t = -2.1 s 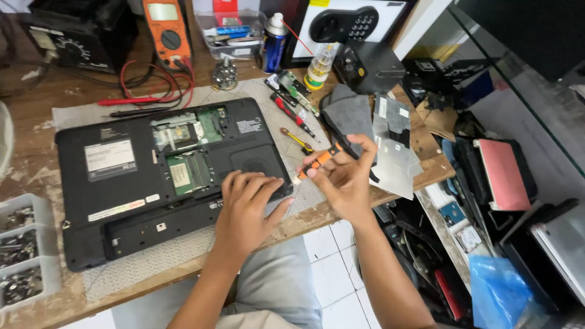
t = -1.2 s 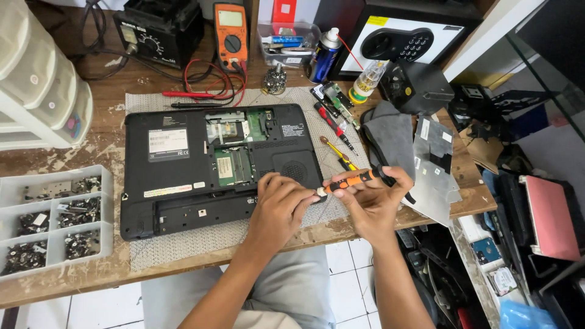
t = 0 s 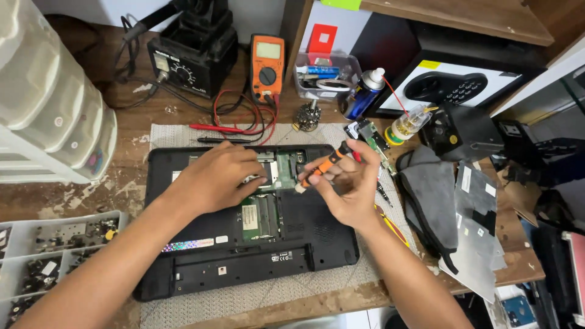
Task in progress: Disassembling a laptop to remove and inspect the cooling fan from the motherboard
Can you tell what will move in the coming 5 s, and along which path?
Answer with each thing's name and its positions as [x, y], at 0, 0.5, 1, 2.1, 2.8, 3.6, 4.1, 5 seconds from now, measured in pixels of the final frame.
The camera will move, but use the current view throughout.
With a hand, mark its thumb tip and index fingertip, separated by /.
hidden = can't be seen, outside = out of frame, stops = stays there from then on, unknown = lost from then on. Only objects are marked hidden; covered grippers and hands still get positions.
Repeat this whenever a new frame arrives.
orange and black screwdriver: [324, 165] [299, 165] [259, 169] [241, 178] [231, 184] [239, 186] [233, 183] [242, 185]
left hand: [261, 182]/[259, 179] [225, 166]/[229, 162] [227, 184]/[234, 181] [223, 189]/[227, 190] [223, 189]/[227, 190] [229, 191]/[228, 189] [230, 193]/[226, 188] [225, 188]/[224, 189]
right hand: [312, 179]/[348, 138] [289, 180]/[321, 136] [253, 187]/[266, 148] [239, 192]/[241, 162] [235, 199]/[230, 172] [239, 199]/[243, 176] [231, 196]/[238, 175] [240, 198]/[252, 179]

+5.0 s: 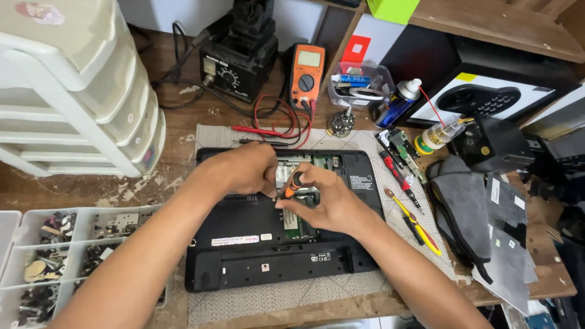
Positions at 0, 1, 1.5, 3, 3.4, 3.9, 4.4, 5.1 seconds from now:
orange and black screwdriver: [291, 186] [331, 153] [334, 151] [370, 156] [360, 162] [355, 164] [356, 160] [350, 164]
left hand: [269, 189]/[267, 190] [295, 193]/[296, 192] [299, 183]/[300, 191] [290, 192]/[290, 185] [291, 191]/[292, 185] [292, 189]/[293, 185] stops
right hand: [285, 199]/[303, 181] [320, 164]/[361, 129] [319, 165]/[361, 128] [356, 167]/[390, 142] [350, 174]/[371, 150] [342, 176]/[367, 154] [343, 175]/[365, 148] [331, 178]/[357, 155]

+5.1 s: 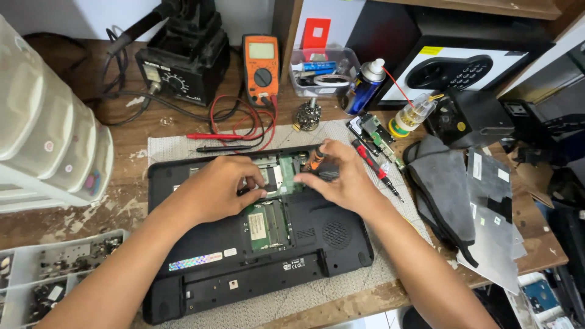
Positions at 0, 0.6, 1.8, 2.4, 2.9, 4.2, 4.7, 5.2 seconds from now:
black laptop: [256, 228] [256, 228] [260, 246] [262, 244] [255, 240] stops
orange and black screwdriver: [314, 160] [319, 159] [327, 175] [335, 186] [332, 178] [361, 146] [376, 152] [362, 154]
round magnet covered in screws: [307, 115] [307, 115] [307, 115] [307, 115] [307, 115] [310, 121] [318, 218] [314, 214]
left hand: [259, 192]/[260, 187] [259, 193]/[263, 188] [260, 177]/[265, 171] [262, 177]/[265, 174] [255, 172]/[259, 169] [314, 137]/[321, 110] [320, 245]/[337, 183] [326, 231]/[324, 187]
right hand: [298, 177]/[320, 150] [311, 172]/[329, 143] [318, 189]/[335, 158] [327, 201]/[350, 176] [324, 191]/[352, 169] [362, 140]/[399, 114] [376, 142]/[398, 126] [364, 150]/[378, 122]

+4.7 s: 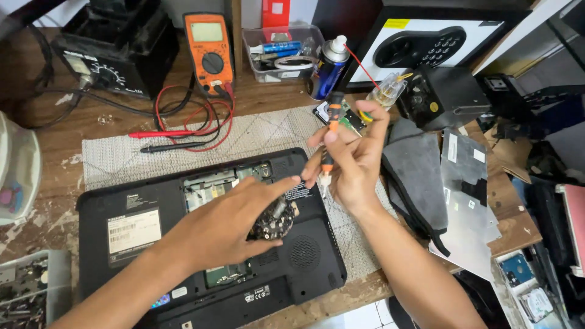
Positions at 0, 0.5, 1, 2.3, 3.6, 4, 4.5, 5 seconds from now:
orange and black screwdriver: [330, 144] [317, 147] [299, 157] [299, 177] [311, 154] [311, 152] [304, 152] [302, 154]
left hand: [278, 248]/[294, 179] [277, 236]/[279, 185] [261, 193]/[265, 190] [264, 193]/[262, 193] [257, 184]/[268, 176] [257, 184]/[268, 172] [257, 187]/[265, 174] [254, 182]/[263, 172]
right hand: [329, 133]/[353, 114] [318, 142]/[334, 110] [307, 147]/[328, 112] [300, 181]/[326, 150] [311, 155]/[343, 115] [311, 154]/[341, 113] [302, 154]/[330, 110] [295, 162]/[327, 115]

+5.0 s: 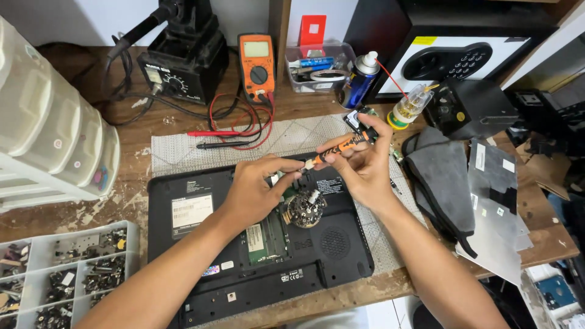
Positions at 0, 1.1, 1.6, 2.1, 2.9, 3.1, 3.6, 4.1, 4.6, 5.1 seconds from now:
orange and black screwdriver: [338, 150] [357, 119] [342, 122] [337, 124] [341, 123] [342, 121] [341, 123] [345, 120] [344, 126] [372, 116]
left hand: [296, 173]/[305, 163] [307, 165]/[311, 165] [307, 162]/[313, 164] [306, 162]/[314, 163] [307, 161]/[313, 160] [306, 160]/[314, 158] [299, 163]/[314, 162] [301, 162]/[315, 163] [301, 163]/[315, 163] [313, 154]/[318, 150]
right hand: [331, 157]/[362, 115] [343, 137]/[374, 104] [334, 142]/[359, 109] [330, 144]/[343, 118] [332, 146]/[354, 119] [335, 145]/[353, 116] [328, 144]/[352, 116] [332, 144]/[354, 114] [331, 147]/[350, 122] [358, 127]/[407, 103]

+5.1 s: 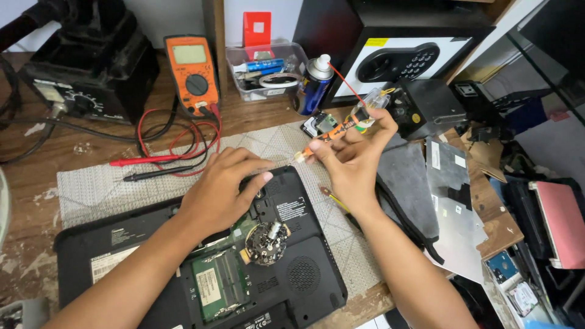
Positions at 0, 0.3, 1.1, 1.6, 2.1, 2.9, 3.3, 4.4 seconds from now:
black laptop: [201, 261] [201, 261] [201, 261] [201, 261] [201, 261] [201, 261] [217, 259] [237, 250]
orange and black screwdriver: [329, 136] [314, 145] [325, 146] [330, 175] [333, 201] [320, 202] stops
round magnet covered in screws: [266, 244] [266, 244] [266, 244] [266, 242] [272, 207] [271, 146] stops
left hand: [268, 176]/[273, 170] [277, 184]/[278, 182] [264, 224]/[272, 225] [268, 270]/[290, 228] [283, 232]/[288, 175] [188, 216]/[192, 175] outside outside
right hand: [315, 142]/[364, 113] [304, 156]/[349, 120] [310, 148]/[356, 114] [318, 167]/[311, 143] [318, 158]/[311, 145] [308, 177]/[305, 171] [302, 245]/[303, 199] [337, 269]/[347, 250]

